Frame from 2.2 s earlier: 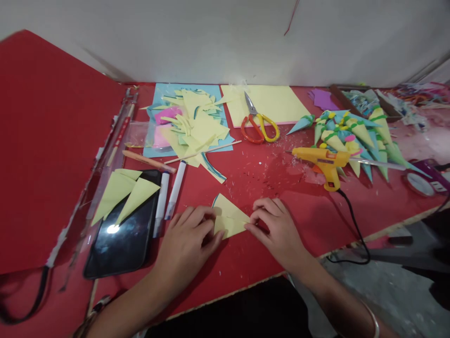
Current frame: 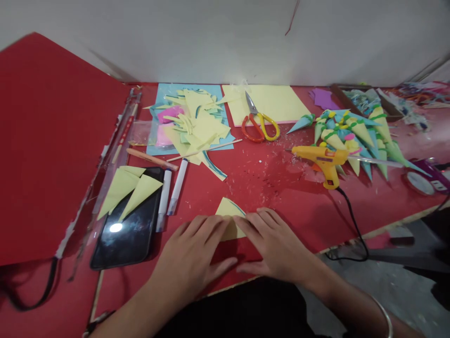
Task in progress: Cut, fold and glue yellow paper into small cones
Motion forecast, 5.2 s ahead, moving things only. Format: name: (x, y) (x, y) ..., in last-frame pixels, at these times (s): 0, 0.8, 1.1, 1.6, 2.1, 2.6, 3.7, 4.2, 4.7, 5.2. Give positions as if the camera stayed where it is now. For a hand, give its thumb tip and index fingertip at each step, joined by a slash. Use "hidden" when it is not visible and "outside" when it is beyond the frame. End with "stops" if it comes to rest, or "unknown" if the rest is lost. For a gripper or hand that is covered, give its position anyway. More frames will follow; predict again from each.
yellow paper wedge (cone): (231, 219) (232, 227) (232, 225) (232, 231) (227, 222) (225, 224) (231, 219) (230, 220) (227, 221) (239, 203)
left hand: (230, 251)/(228, 224) (208, 240)/(225, 221) (207, 234)/(221, 221) (206, 241)/(222, 231) (209, 235)/(215, 236) (206, 231)/(199, 242) (188, 245)/(218, 233) (167, 253)/(205, 240) (192, 238)/(206, 231) (231, 224)/(241, 214)
right hand: (237, 268)/(234, 220) (245, 243)/(228, 222) (243, 244)/(227, 217) (240, 233)/(227, 228) (227, 231)/(234, 237) (229, 219)/(238, 227) (233, 222)/(235, 211) (253, 215)/(245, 206) (243, 216)/(237, 218) (267, 198)/(252, 202)

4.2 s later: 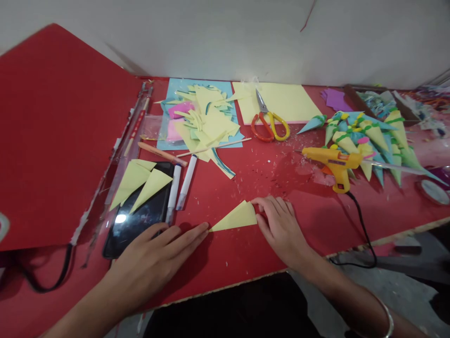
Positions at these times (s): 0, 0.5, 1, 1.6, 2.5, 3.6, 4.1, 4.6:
yellow paper wedge (cone): (237, 218) (235, 218) (246, 201) (242, 199) stops
yellow hot glue gun: (334, 161) (334, 161) (334, 161) (334, 161) (283, 197) (277, 201) (278, 198) (282, 191)
left hand: (176, 246)/(212, 235) (200, 233)/(214, 226) (238, 221)/(248, 212) (237, 221)/(237, 201) (227, 207)/(234, 194) stops
right hand: (260, 213)/(253, 205) (250, 214)/(244, 215) (275, 197)/(260, 201) (327, 183)/(347, 167) (282, 213)/(299, 201) (292, 209)/(291, 205) (295, 206)/(295, 205) (296, 202)/(298, 201)

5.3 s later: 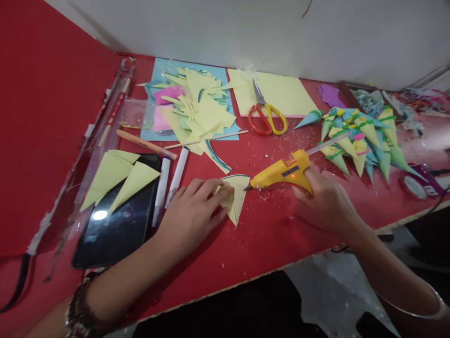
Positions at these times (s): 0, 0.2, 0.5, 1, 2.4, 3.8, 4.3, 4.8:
yellow paper wedge (cone): (236, 195) (235, 195) (236, 195) (236, 195) (239, 212) (233, 208) stops
yellow hot glue gun: (285, 173) (286, 170) (287, 166) (294, 160) (315, 152) stops
left hand: (223, 206)/(229, 192) (223, 206)/(229, 192) (223, 206)/(230, 192) (219, 202)/(229, 192) (221, 215)/(239, 185) (210, 201)/(231, 176) (210, 202)/(231, 180) (209, 201)/(230, 182)
right hand: (296, 186)/(298, 186) (298, 183)/(299, 183) (298, 179)/(298, 179) (291, 175)/(302, 171) (249, 219)/(242, 183) (251, 229)/(229, 230) (245, 235)/(222, 234) (242, 245)/(225, 237)

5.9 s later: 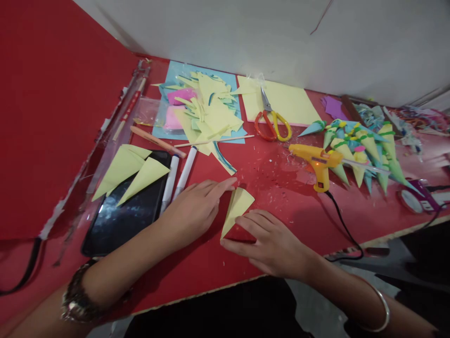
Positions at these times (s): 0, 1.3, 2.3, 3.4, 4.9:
left hand: (216, 200)/(235, 181) (215, 200)/(233, 190) (214, 201)/(231, 196) stops
right hand: (245, 249)/(222, 244) (248, 221)/(233, 206) (240, 231)/(227, 222) (243, 258)/(229, 258) (249, 199)/(247, 203)

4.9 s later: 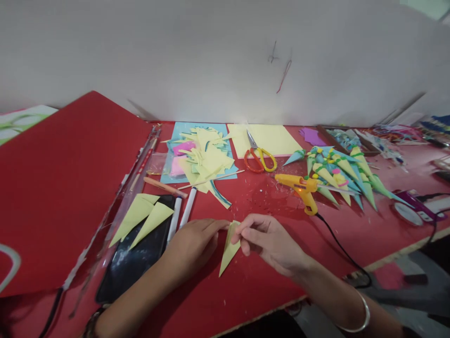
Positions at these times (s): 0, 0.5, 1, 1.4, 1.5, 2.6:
yellow paper wedge (cone): (230, 244) (230, 246) (232, 249) (232, 249) (232, 250) (229, 256)
left hand: (214, 234)/(229, 228) (212, 230)/(227, 215) (238, 233)/(239, 221) (241, 235)/(240, 226) (240, 231)/(238, 224) (220, 219)/(215, 243)
right hand: (240, 231)/(239, 235) (234, 237)/(243, 239) (238, 228)/(236, 233) (248, 211)/(239, 231) (248, 210)/(235, 227) (247, 225)/(221, 229)

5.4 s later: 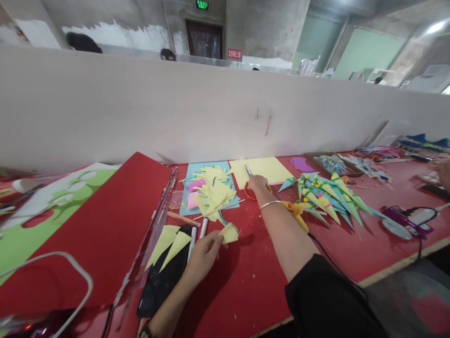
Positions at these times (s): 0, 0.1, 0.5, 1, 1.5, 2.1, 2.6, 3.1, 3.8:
yellow paper wedge (cone): (228, 234) (226, 232) (214, 228) (220, 225) (208, 186) (186, 182) (193, 186) (196, 186) (202, 193)
red and yellow handled scissors: hidden (252, 181) (240, 174) (230, 173) (247, 201) (236, 219) (238, 222) stops
left hand: (224, 235)/(226, 249) (224, 233)/(226, 244) (226, 236)/(225, 225) (219, 226)/(215, 232) (212, 193)/(208, 192) (193, 183)/(191, 192) (206, 189)/(203, 195) (205, 187)/(202, 200) (213, 195)/(209, 206)

